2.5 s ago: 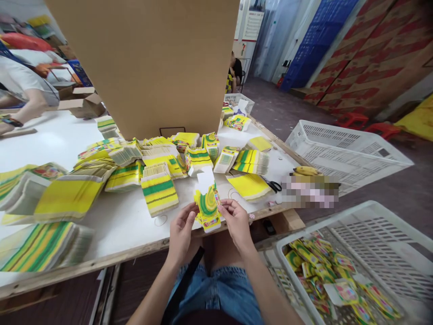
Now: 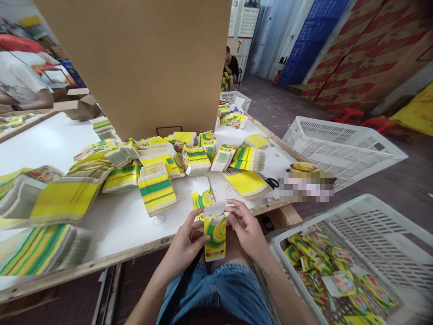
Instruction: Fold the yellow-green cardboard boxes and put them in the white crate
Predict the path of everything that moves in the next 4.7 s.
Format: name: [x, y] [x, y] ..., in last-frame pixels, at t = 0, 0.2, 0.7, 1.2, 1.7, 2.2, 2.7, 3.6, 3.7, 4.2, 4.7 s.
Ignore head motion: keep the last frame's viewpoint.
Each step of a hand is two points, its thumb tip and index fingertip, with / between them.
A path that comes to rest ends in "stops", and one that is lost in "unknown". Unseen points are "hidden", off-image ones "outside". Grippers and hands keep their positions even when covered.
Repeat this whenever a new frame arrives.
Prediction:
yellow-green cardboard box: [215, 237] [215, 232] [216, 234] [214, 232] [284, 225] hidden hidden hidden hidden hidden hidden
yellow-green cardboard box: [202, 200] [202, 200] [202, 200] [202, 200] [202, 200] [205, 203] [202, 213] [208, 215] [209, 219] [215, 232] [213, 231]
left hand: [211, 234]/[206, 210] [212, 233]/[211, 213] [215, 232]/[213, 209] [212, 228]/[209, 208] [212, 222]/[214, 209] [204, 220]/[210, 214] [194, 208]/[201, 200] [207, 213]/[193, 194] [209, 217]/[200, 198] [212, 227]/[201, 200] [214, 227]/[212, 206]
right hand: [231, 214]/[227, 203] [222, 219]/[218, 209] [222, 221]/[217, 210] [221, 220]/[217, 207] [277, 214]/[280, 212] [213, 204]/[212, 202] [210, 211]/[213, 208] [214, 212]/[217, 194] [216, 212]/[215, 195] [220, 209]/[217, 211] [219, 218]/[217, 207]

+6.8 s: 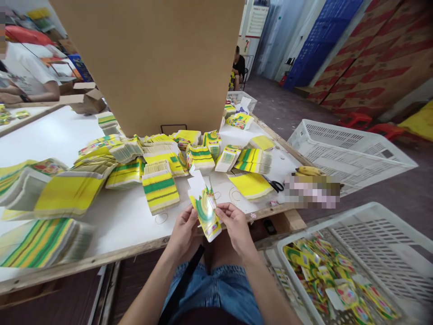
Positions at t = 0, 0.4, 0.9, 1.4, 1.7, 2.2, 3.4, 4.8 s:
yellow-green cardboard box: [206, 213] [212, 220] [218, 229] [222, 241] [222, 235] [221, 237] hidden hidden
yellow-green cardboard box: hidden hidden [206, 201] [206, 201] [206, 201] [206, 201] [206, 204] [215, 232]
left hand: [198, 208]/[205, 204] [209, 213]/[213, 208] [214, 226]/[209, 205] [219, 236]/[209, 207] [218, 232]/[216, 213] [219, 231]/[217, 210] [209, 223]/[213, 215] [211, 230]/[206, 208]
right hand: [216, 208]/[216, 207] [216, 220]/[217, 221] [223, 224]/[224, 204] [227, 221]/[224, 225] [231, 216]/[226, 210] [223, 226]/[222, 211] [213, 204]/[214, 203] [220, 226]/[222, 206]

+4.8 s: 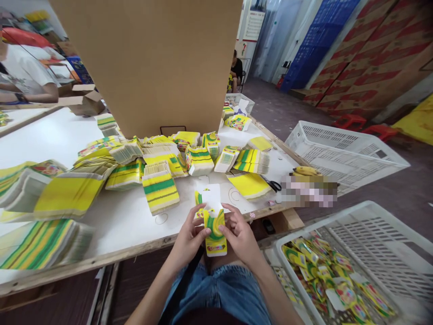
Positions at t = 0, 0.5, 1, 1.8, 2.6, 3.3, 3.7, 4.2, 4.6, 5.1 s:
yellow-green cardboard box: [215, 230] [222, 245] [221, 238] [246, 236] hidden hidden hidden hidden hidden hidden
yellow-green cardboard box: [200, 199] [200, 199] [200, 199] [200, 199] [206, 199] [207, 214] [209, 216] [215, 237] [216, 231] [217, 233]
left hand: [212, 229]/[206, 208] [220, 241]/[210, 210] [220, 238]/[221, 214] [238, 240]/[235, 214] [205, 216]/[206, 208] [206, 214]/[209, 208] [207, 217]/[195, 198] [212, 234]/[208, 214] [213, 232]/[211, 215] [214, 229]/[212, 210]
right hand: [220, 225]/[221, 206] [228, 221]/[223, 226] [226, 229]/[224, 216] [254, 224]/[247, 216] [214, 199]/[215, 202] [214, 216]/[213, 217] [214, 219]/[217, 202] [221, 219]/[218, 223] [227, 213]/[223, 209] [218, 225]/[217, 212]

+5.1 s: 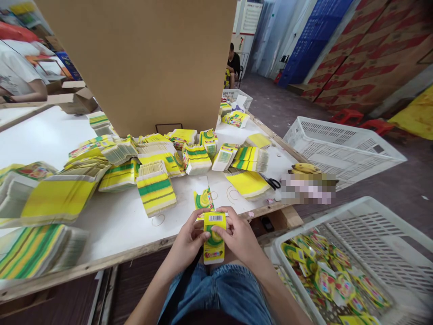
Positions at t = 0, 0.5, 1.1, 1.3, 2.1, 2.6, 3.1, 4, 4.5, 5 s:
yellow-green cardboard box: [214, 237] [270, 216] hidden hidden hidden hidden hidden hidden hidden hidden
yellow-green cardboard box: [202, 200] [202, 200] [202, 201] [203, 202] [208, 225] [213, 236] [215, 242] [215, 238] [295, 223] hidden
left hand: [211, 232]/[209, 211] [219, 223]/[220, 206] [206, 221]/[212, 213] [203, 216]/[205, 208] [205, 217]/[207, 212] [208, 230]/[205, 213] [213, 236]/[206, 212] [214, 231]/[209, 214] [197, 207]/[184, 189] [157, 192]/[134, 189]
right hand: [216, 226]/[215, 213] [266, 216]/[266, 209] [208, 196]/[209, 200] [208, 199]/[210, 203] [211, 218]/[212, 219] [218, 221]/[216, 208] [228, 214]/[225, 212] [221, 225]/[218, 212] [283, 219]/[283, 211] [219, 215]/[217, 210]

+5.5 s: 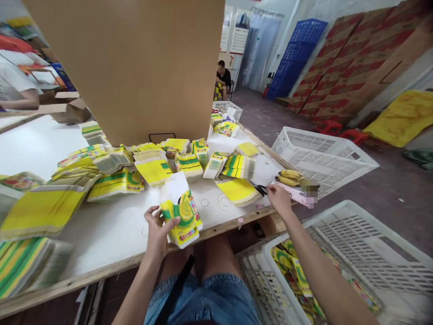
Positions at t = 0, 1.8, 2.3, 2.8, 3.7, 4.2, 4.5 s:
stack of flat yellow-green boxes: [181, 213] [191, 207] [191, 207] [188, 209] [192, 211] [193, 214] [193, 214]
left hand: [179, 215]/[159, 209] [182, 185]/[180, 189] [181, 184]/[180, 189] [169, 191]/[169, 193] [186, 202]/[191, 204] [188, 206]/[192, 207] [197, 215]/[202, 208]
right hand: [269, 188]/[267, 189] [255, 194]/[264, 202] [271, 187]/[266, 187] [211, 218]/[193, 211] [209, 219]/[202, 226] [216, 223]/[213, 227] [208, 210]/[208, 210]

